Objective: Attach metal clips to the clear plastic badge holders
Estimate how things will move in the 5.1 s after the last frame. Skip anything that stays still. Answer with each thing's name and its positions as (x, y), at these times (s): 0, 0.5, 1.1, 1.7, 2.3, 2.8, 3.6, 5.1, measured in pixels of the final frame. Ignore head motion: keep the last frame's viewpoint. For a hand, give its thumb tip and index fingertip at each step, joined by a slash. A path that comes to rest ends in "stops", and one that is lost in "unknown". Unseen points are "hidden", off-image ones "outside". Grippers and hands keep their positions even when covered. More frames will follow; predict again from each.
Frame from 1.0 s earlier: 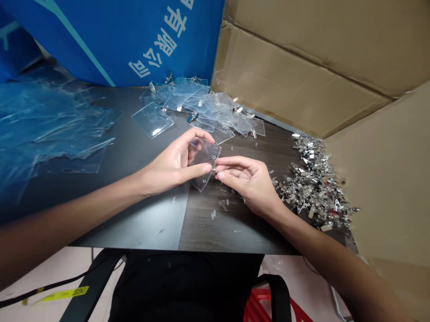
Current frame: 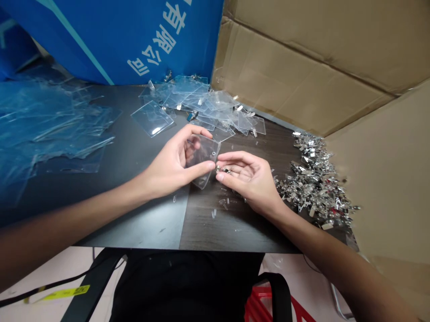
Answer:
clear plastic badge holder: (203, 161) (206, 165) (204, 167) (205, 165) (207, 167) (204, 162) (205, 159) (136, 91)
small metal clip: (222, 169) (228, 173) (226, 177) (215, 166) (225, 173) (221, 169) (224, 171) hidden
left hand: (217, 165)/(211, 140) (215, 166)/(218, 143) (211, 169)/(217, 147) (214, 167)/(218, 147) (219, 170)/(218, 142) (219, 167)/(212, 139) (215, 169)/(213, 141) (128, 111)/(97, 104)
right hand: (211, 181)/(218, 161) (213, 176)/(215, 171) (209, 186)/(223, 178) (222, 171)/(225, 165) (210, 181)/(217, 172) (215, 176)/(216, 164) (212, 179)/(219, 168) (264, 169)/(265, 158)

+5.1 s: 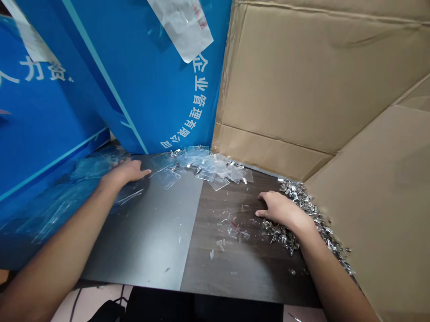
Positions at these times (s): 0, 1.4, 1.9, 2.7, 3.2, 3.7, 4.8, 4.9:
clear plastic badge holder: hidden hidden hidden hidden (122, 153) (183, 177) (216, 218) (215, 219)
small metal clip: hidden hidden hidden hidden hidden (240, 205) (233, 217) (233, 218)
left hand: (158, 171)/(141, 168) (148, 176)/(138, 170) (142, 171)/(133, 168) (133, 172)/(128, 168) (133, 157)/(124, 152) (180, 165)/(182, 163) (217, 221)/(220, 204) (218, 222)/(221, 196)
right hand: (258, 213)/(259, 202) (276, 230)/(273, 227) (275, 221)/(270, 224) (267, 220)/(265, 224) (257, 217)/(257, 222) (235, 194)/(237, 203) (215, 214)/(217, 220) (215, 215)/(217, 220)

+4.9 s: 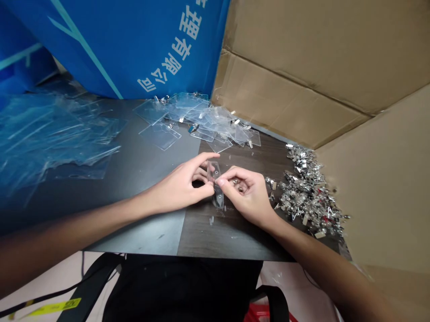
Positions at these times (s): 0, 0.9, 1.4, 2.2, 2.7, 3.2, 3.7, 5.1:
clear plastic badge holder: (215, 185) (209, 175) (209, 173) (207, 171) (205, 171) (205, 167) (209, 170) (155, 133)
small metal clip: (238, 185) (226, 179) (219, 176) (220, 179) (220, 179) (221, 179) (228, 182) hidden
left hand: (218, 190)/(222, 159) (208, 175)/(216, 154) (210, 170)/(211, 151) (210, 174)/(211, 152) (217, 178)/(213, 148) (213, 174)/(208, 145) (217, 178)/(212, 151) (133, 122)/(124, 112)
right hand: (216, 181)/(217, 187) (226, 173)/(229, 183) (216, 177)/(215, 179) (215, 181)/(212, 173) (210, 188)/(216, 175) (209, 189)/(216, 176) (218, 182)/(230, 181) (249, 170)/(250, 163)

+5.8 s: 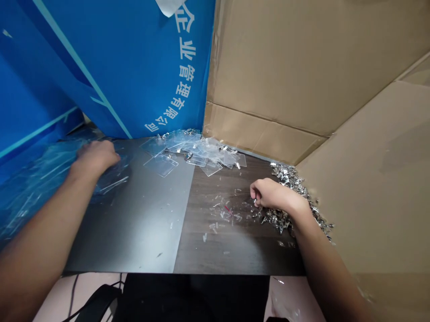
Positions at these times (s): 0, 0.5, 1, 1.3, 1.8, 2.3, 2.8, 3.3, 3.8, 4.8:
clear plastic badge holder: hidden hidden (111, 149) (183, 167) (205, 208) (202, 198) (199, 204) (192, 203) (195, 200) (201, 199)
small metal clip: hidden hidden hidden (234, 190) (218, 203) (223, 201) (217, 198) (213, 196) (212, 197) (210, 198)
right hand: (261, 205)/(255, 201) (257, 199)/(252, 197) (247, 195)/(241, 197) (235, 189)/(230, 194) (215, 198)/(212, 208) (209, 197)/(206, 207) (213, 205)/(202, 196) (206, 197)/(202, 194) (203, 196)/(210, 202) (204, 200)/(210, 202)

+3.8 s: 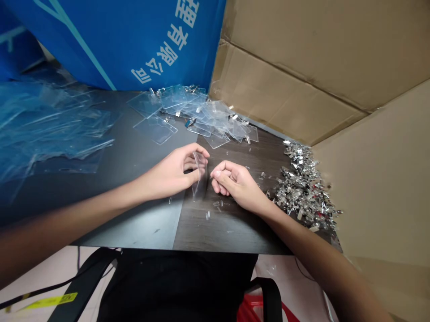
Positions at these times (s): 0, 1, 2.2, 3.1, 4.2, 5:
clear plastic badge holder: (197, 174) (205, 174) (201, 168) (203, 166) (204, 164) (204, 170)
left hand: (207, 175)/(208, 160) (203, 171)/(203, 155) (207, 168)/(202, 142) (211, 174)/(205, 143) (211, 175)/(206, 143) (207, 158)/(208, 146)
right hand: (209, 170)/(214, 179) (210, 176)/(215, 178) (211, 177)/(210, 168) (206, 187)/(213, 171) (207, 183)/(215, 176) (213, 178)/(223, 174)

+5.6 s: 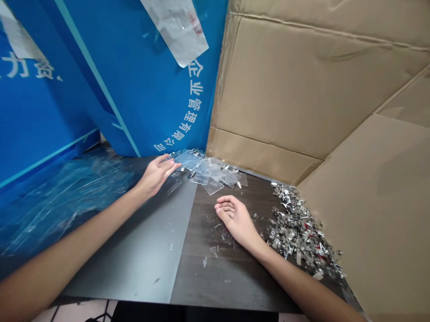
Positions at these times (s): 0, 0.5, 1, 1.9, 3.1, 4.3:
clear plastic badge holder: hidden hidden hidden hidden (159, 169) (201, 221)
small metal clip: hidden hidden hidden (251, 228) (238, 206) (223, 227)
left hand: (179, 161)/(175, 156) (162, 172)/(145, 168) (142, 177)/(126, 172) (130, 176)/(120, 170) (160, 173)/(167, 167) (208, 215)/(220, 206)
right hand: (213, 209)/(217, 203) (237, 211)/(237, 207) (258, 231)/(258, 221) (258, 236)/(248, 229) (241, 204)/(233, 206) (205, 246)/(204, 213)

